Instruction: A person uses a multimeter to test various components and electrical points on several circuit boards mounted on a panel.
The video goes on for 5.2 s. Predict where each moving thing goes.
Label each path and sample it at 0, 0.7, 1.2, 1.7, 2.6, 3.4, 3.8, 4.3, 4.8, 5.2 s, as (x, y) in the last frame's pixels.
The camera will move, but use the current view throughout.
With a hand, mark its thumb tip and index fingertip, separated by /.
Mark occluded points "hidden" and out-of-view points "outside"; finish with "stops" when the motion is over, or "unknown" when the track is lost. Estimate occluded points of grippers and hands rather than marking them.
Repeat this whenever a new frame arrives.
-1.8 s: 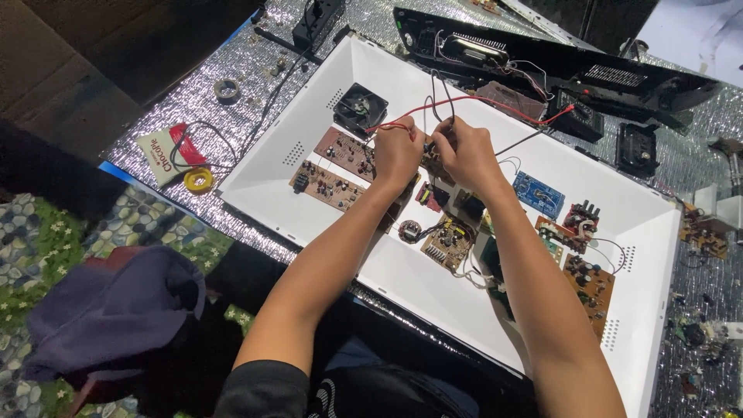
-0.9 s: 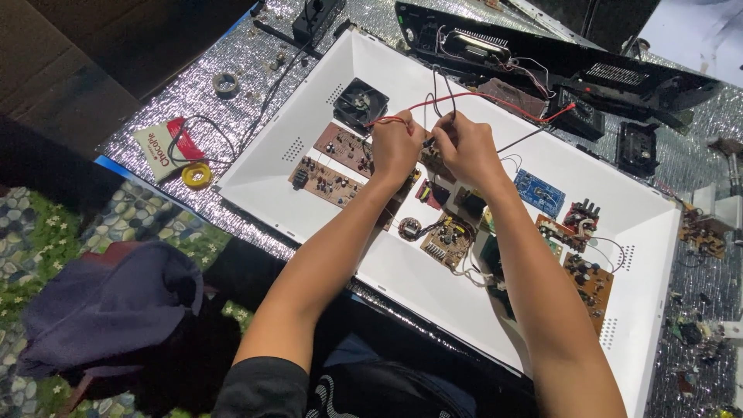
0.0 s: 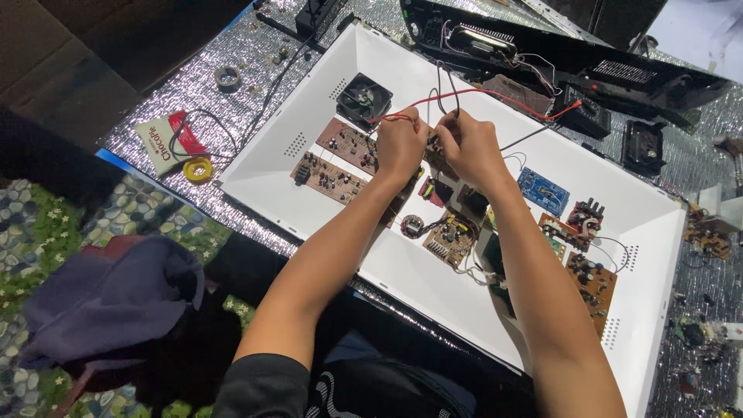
red multimeter probe with lead: (409, 118) (408, 119) (407, 116) (407, 116) (406, 116) (405, 117) (404, 115) (393, 107) (395, 112) (396, 113)

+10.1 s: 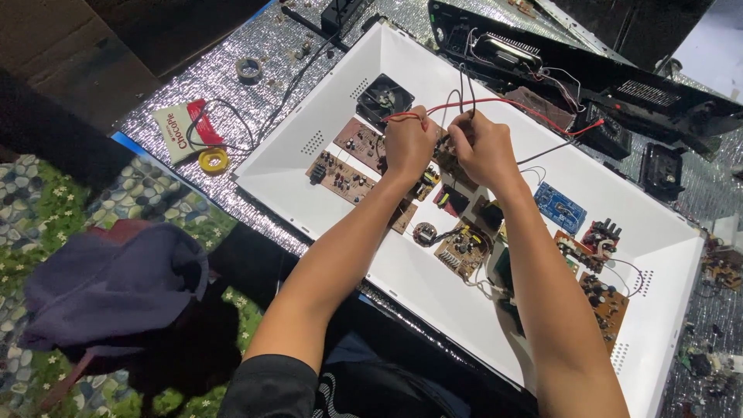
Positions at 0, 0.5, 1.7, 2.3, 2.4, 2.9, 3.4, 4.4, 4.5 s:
red multimeter probe with lead: (417, 116) (417, 117) (418, 112) (421, 107) (417, 107) (415, 107) (416, 107) (412, 98) (413, 99)
black multimeter probe with lead: (470, 122) (472, 122) (469, 122) (466, 117) (466, 116) (466, 115) (468, 116) (463, 109) (461, 109)
left hand: (425, 124)/(427, 135) (426, 124)/(428, 134) (427, 116)/(428, 129) (425, 119)/(427, 126) (425, 118)/(425, 125) (425, 117)/(425, 126) (425, 117)/(426, 126) (422, 109)/(422, 115) (423, 111)/(423, 117)
right hand: (452, 129)/(454, 129) (452, 128)/(453, 129) (451, 128)/(453, 130) (450, 121)/(451, 123) (449, 121)/(450, 123) (449, 121)/(450, 123) (449, 121)/(451, 123) (447, 115)/(448, 115) (446, 115)/(447, 116)

